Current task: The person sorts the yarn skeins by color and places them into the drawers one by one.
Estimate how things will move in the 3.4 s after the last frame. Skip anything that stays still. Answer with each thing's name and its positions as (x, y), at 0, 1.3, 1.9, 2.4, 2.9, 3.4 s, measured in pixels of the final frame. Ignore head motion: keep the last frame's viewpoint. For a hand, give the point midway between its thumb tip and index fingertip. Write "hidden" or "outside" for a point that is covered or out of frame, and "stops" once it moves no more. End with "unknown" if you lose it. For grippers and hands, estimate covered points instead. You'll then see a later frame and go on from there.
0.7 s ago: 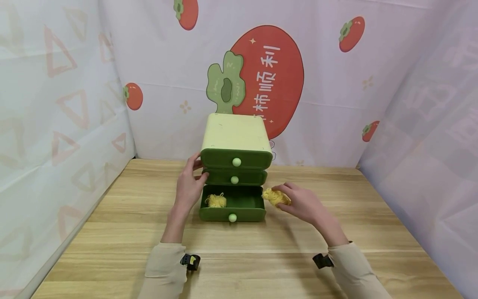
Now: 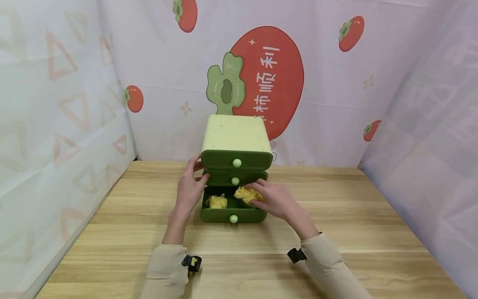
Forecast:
dark green drawer with round knob: (233, 209) (233, 209) (232, 209) (233, 207) (233, 199) (234, 193)
right hand: (247, 198) (231, 218) (231, 223) (231, 219) (232, 208) (232, 199)

